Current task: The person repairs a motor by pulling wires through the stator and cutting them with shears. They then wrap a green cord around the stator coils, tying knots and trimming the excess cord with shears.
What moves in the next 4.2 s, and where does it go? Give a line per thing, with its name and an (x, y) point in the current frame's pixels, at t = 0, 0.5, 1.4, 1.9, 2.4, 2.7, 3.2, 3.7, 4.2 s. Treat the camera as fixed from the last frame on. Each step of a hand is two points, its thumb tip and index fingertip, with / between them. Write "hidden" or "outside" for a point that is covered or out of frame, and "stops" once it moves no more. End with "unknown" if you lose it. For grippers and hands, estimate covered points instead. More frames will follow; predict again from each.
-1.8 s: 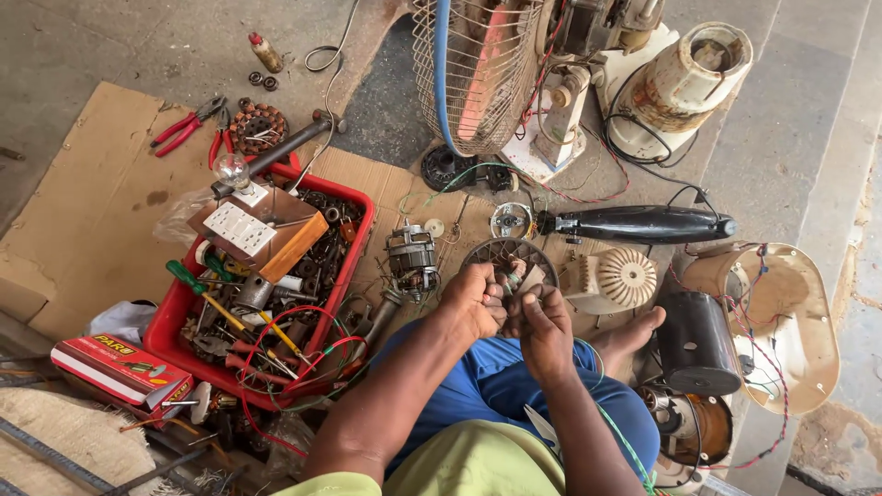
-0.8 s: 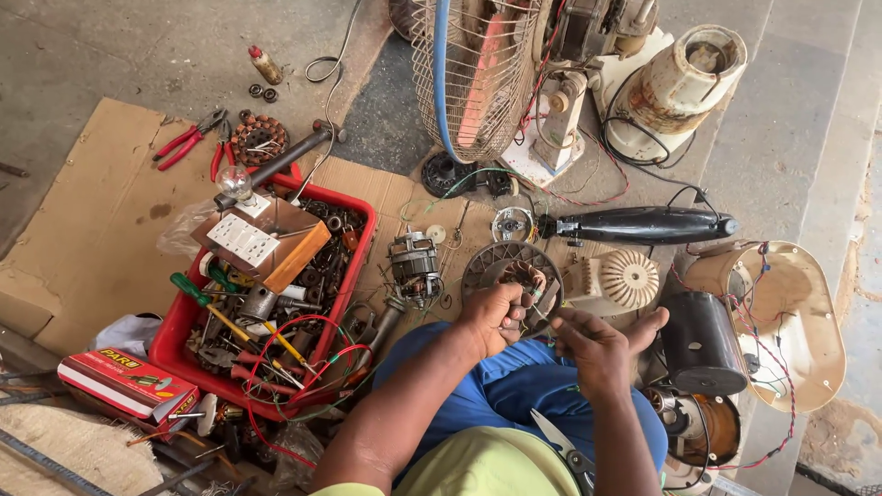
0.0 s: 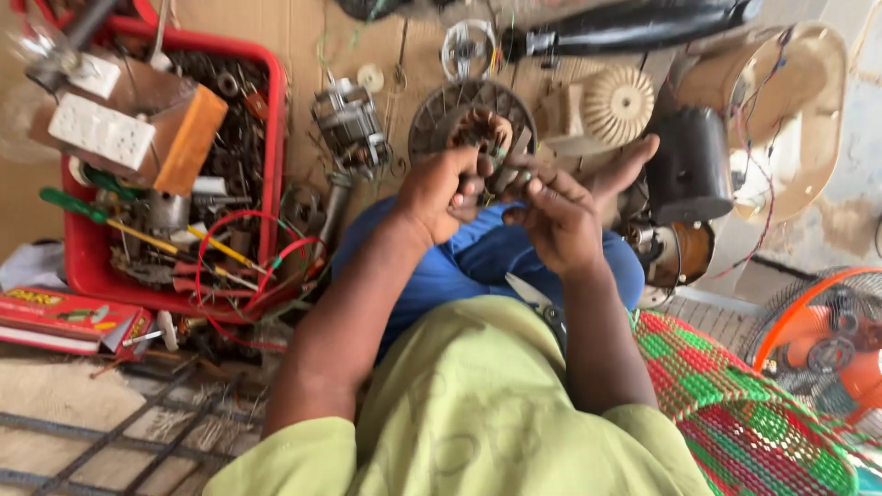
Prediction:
copper-wound motor stator on round housing: (484, 138) (482, 157) (481, 157) (505, 160) (517, 160) (502, 159) (504, 157) (486, 149) (484, 135)
green cord: (495, 160) (490, 184) (474, 162) (482, 171) (490, 180) (494, 184) (491, 176) (480, 162) (467, 149)
left hand: (477, 167)/(481, 179) (477, 177)/(479, 181) (438, 134)/(447, 112) (479, 183)/(476, 180) (495, 192)/(472, 182) (479, 193)/(470, 204) (474, 179)/(474, 181) (461, 166)/(462, 165) (453, 151)/(451, 151)
right hand: (537, 189)/(518, 172) (530, 180)/(522, 181) (525, 174)/(515, 180) (521, 180)/(512, 187) (515, 186)/(503, 188) (516, 189)/(505, 192) (519, 184)/(511, 187) (514, 169)/(504, 175) (509, 159)/(501, 167)

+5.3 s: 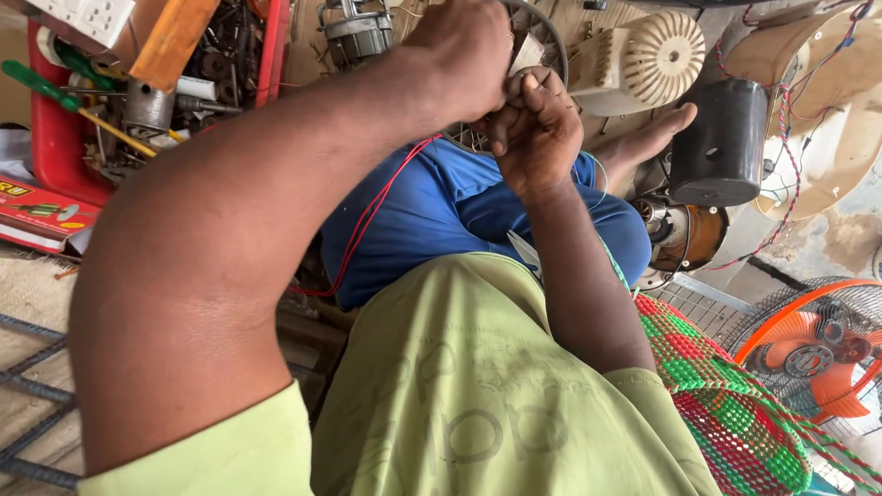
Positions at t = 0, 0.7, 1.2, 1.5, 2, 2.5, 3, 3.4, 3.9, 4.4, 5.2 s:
copper-wound motor stator on round housing: (521, 55) (501, 61) (509, 70) (527, 62) (507, 59) (507, 51) (504, 68) (527, 81) (500, 94) (500, 76) (509, 69)
left hand: (485, 92)/(477, 65) (475, 90)/(467, 68) (480, 108)/(457, 73) (496, 83)/(476, 66) (477, 67)/(474, 73) (474, 49)/(472, 56) (476, 56)/(483, 57) (494, 100)/(489, 112) (467, 106)/(475, 106) (465, 91)/(462, 91) (471, 64)/(467, 67)
right hand: (538, 80)/(519, 85) (524, 81)/(505, 85) (517, 89)/(505, 92) (526, 87)/(515, 89) (528, 83)/(516, 89) (532, 82)/(520, 84) (501, 154)/(483, 107) (515, 157)/(499, 140) (500, 95)/(497, 76) (495, 78)/(497, 60) (513, 59)/(517, 40)

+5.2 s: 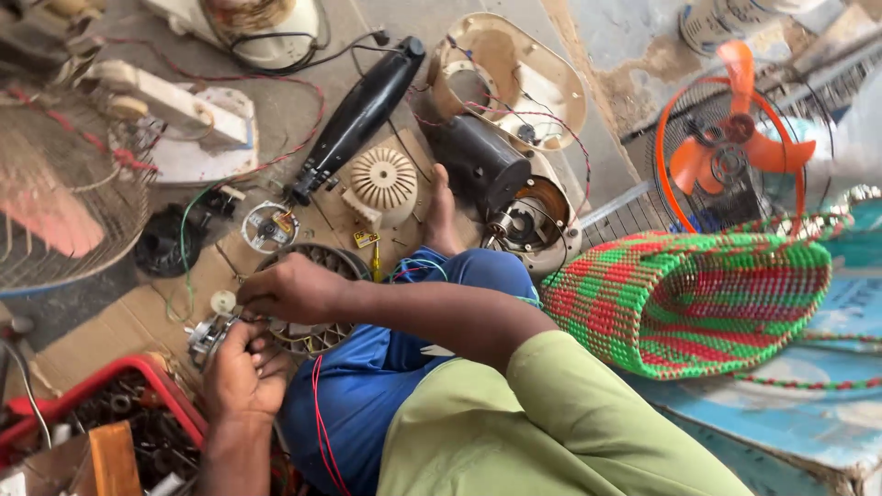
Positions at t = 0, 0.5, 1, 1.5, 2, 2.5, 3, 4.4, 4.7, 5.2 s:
copper-wound motor stator on round housing: (269, 306) (273, 324) (260, 318) (258, 316) (255, 317) (257, 320) (258, 320) (266, 318) (270, 313) (283, 323)
green cord: hidden hidden hidden hidden hidden hidden hidden (289, 325) (289, 320) (305, 341)
left hand: (255, 323)/(253, 327) (270, 347)/(268, 352) (272, 341)/(277, 340) (274, 336)/(276, 336) (274, 335)/(276, 335) (273, 334)/(274, 337) (271, 334)/(271, 339) (269, 342)/(276, 337) (268, 334)/(277, 332) (311, 352)/(323, 353)
right hand: (252, 311)/(243, 301) (280, 340)/(268, 337) (291, 315)/(271, 311) (286, 331)/(265, 329) (286, 330)/(271, 327) (280, 330)/(273, 326) (290, 329)/(267, 326) (311, 314)/(300, 307) (320, 310)/(319, 302) (308, 315)/(304, 316)

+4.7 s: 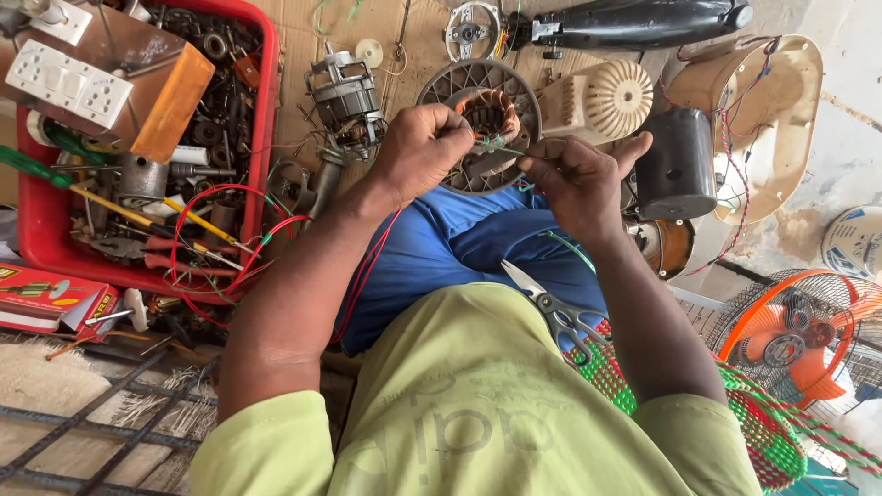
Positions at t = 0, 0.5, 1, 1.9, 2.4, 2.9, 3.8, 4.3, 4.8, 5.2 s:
copper-wound motor stator on round housing: (487, 121) (487, 142) (485, 148) (492, 147) (495, 151) (500, 153) (491, 147) (487, 144) (484, 151) (493, 146)
green cord: (493, 145) (487, 176) (482, 184) (500, 185) (483, 191) (490, 193) (512, 193) (511, 178) (508, 180) (501, 183)
left hand: (468, 136)/(468, 141) (475, 188)/(479, 198) (463, 187)/(464, 191) outside unknown
right hand: (527, 166)/(532, 158) (526, 163)/(521, 159) (519, 186)/(513, 187) (526, 187)/(523, 181) (524, 189)/(522, 182) (528, 192)/(528, 185) (556, 192)/(553, 176) (515, 185)/(520, 165) (516, 184)/(522, 170) (522, 201)/(518, 188)

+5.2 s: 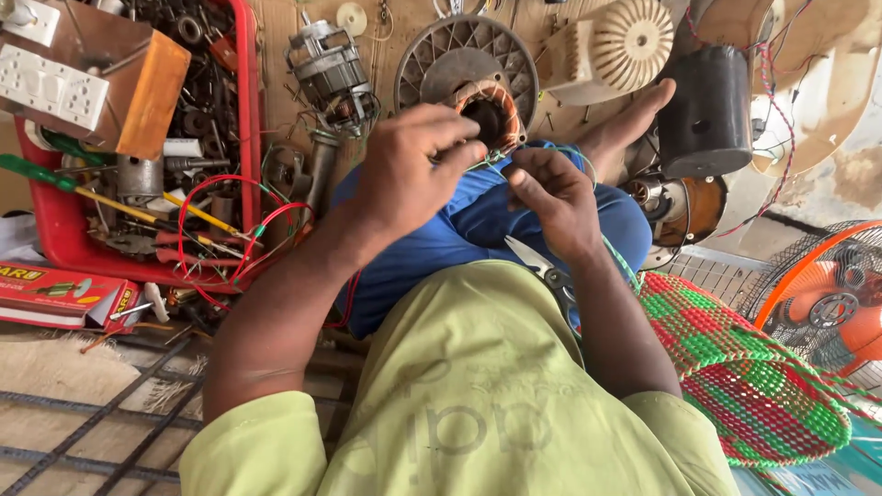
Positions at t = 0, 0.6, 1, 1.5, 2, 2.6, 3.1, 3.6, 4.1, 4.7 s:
copper-wound motor stator on round housing: (485, 117) (478, 114) (478, 114) (478, 114) (488, 92) (455, 97) (456, 101) (451, 100) (457, 97) (424, 103)
black-handled shears: (551, 276) (551, 276) (551, 276) (551, 276) (563, 282) (550, 277) (499, 198) (466, 171) (470, 171) (585, 294)
green cord: (493, 160) (493, 172) (484, 169) (482, 187) (476, 125) (434, 130) (435, 132) (436, 136) (445, 132) (180, 150)
left hand: (480, 148)/(473, 127) (475, 153)/(486, 170) (470, 160)/(477, 161) (476, 156)/(480, 161) (463, 130)/(463, 127) (422, 135)/(427, 133) (420, 141)/(430, 139) (417, 142)/(429, 139) (416, 141)/(428, 141) (171, 155)/(181, 154)
right hand: (519, 177)/(515, 162) (505, 198)/(501, 193) (489, 208)/(489, 199) (599, 306)/(591, 295) (587, 317)/(599, 290) (582, 322)/(568, 298) (521, 246)/(522, 233) (493, 215)/(490, 203) (500, 220)/(501, 206) (610, 327)/(616, 315)

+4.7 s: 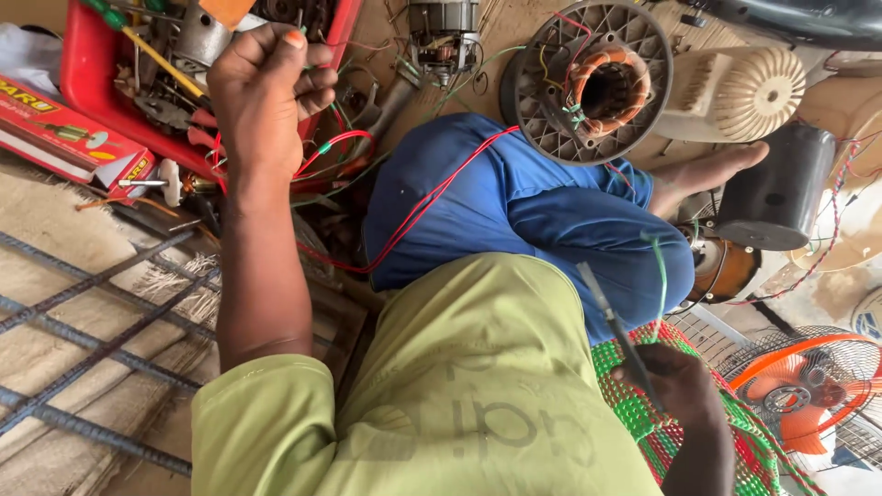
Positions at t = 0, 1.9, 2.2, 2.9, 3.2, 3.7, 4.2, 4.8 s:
black-handled shears: (620, 335) (590, 284) (592, 277) (593, 302) (596, 324) stops
long green cord: (452, 91) (504, 55) (460, 73) (297, 142) (321, 137) (563, 114) (467, 18) (443, 113)
left hand: (293, 34)/(302, 37) (483, 92)/(464, 72) unknown
right hand: (619, 372)/(625, 362) (618, 359)/(616, 343) (614, 357)/(612, 341) (629, 332)/(624, 316) (656, 298)/(651, 286) (592, 143)/(596, 130) (668, 139)/(683, 111) (611, 136)/(602, 121)

